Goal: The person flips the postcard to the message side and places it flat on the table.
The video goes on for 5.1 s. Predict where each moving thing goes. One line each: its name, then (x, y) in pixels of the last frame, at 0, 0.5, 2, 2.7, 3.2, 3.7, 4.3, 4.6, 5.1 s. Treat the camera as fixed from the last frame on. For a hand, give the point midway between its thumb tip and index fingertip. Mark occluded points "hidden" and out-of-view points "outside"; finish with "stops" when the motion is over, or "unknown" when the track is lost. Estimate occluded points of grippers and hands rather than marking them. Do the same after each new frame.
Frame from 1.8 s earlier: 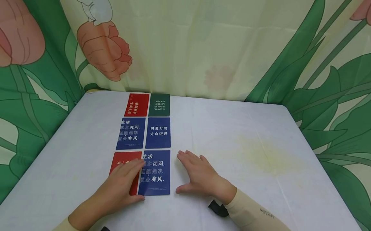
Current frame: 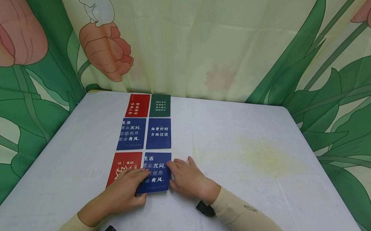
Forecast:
blue postcard with 生活 text and white back: (155, 173) (156, 173) (154, 171) (155, 169) (157, 166) (157, 165) (158, 169) (157, 171) (158, 173)
left hand: (150, 185) (146, 186) (142, 169) (138, 165) (143, 163) (145, 165) (148, 171) stops
right hand: (169, 173) (171, 171) (171, 172) (173, 165) (172, 165) (172, 163) (172, 165) (171, 167) (172, 169)

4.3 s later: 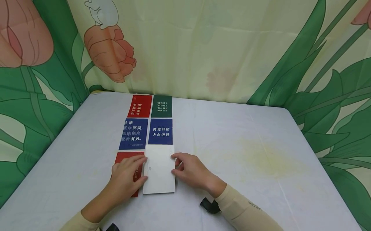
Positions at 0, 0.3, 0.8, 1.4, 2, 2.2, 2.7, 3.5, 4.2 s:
right hand: (173, 165) (172, 167) (173, 169) (173, 173) (172, 172) (172, 172) (173, 171) (173, 169) (174, 166)

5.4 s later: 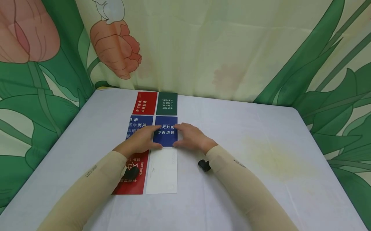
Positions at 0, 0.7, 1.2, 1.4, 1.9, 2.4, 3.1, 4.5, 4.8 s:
blue postcard with 向更好的方向迈进 text and white back: (166, 132) (166, 131) (166, 130) (166, 129) (164, 129) (163, 128) (164, 121) (167, 129) (167, 130)
left hand: (163, 137) (163, 138) (162, 137) (161, 138) (157, 134) (157, 125) (152, 119) (158, 129) (158, 130)
right hand: (175, 135) (174, 136) (176, 134) (176, 132) (175, 133) (178, 129) (180, 124) (178, 125) (179, 127)

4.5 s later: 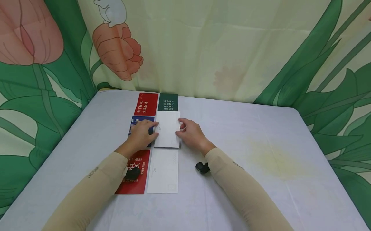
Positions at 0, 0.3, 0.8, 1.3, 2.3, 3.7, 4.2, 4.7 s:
left hand: (159, 129) (159, 130) (161, 132) (160, 133) (159, 133) (163, 110) (163, 107) (164, 111)
right hand: (179, 126) (179, 128) (179, 130) (178, 131) (178, 132) (179, 110) stops

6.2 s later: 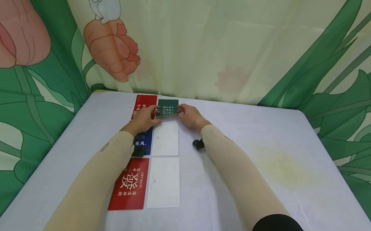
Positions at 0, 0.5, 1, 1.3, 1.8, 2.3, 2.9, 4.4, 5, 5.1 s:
green postcard with white back: (168, 108) (166, 108) (165, 107) (167, 105) (168, 102) (170, 100) (170, 102) (167, 107) stops
left hand: (161, 113) (157, 108) (157, 104) (157, 102) (157, 98) (162, 101) (161, 101) (161, 109) stops
right hand: (180, 110) (177, 108) (178, 104) (181, 102) (183, 98) (184, 100) (181, 99) (178, 106) stops

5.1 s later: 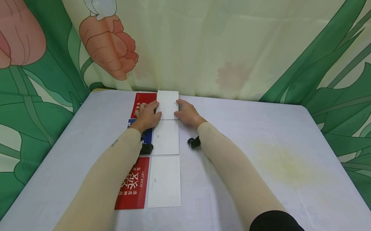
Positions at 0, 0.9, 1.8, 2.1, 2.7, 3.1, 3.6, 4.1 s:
left hand: (162, 108) (161, 111) (161, 104) (160, 101) (153, 115) (149, 132) (136, 155) (131, 176)
right hand: (178, 106) (177, 109) (180, 105) (179, 105) (170, 117) (164, 131) (152, 155) (145, 174)

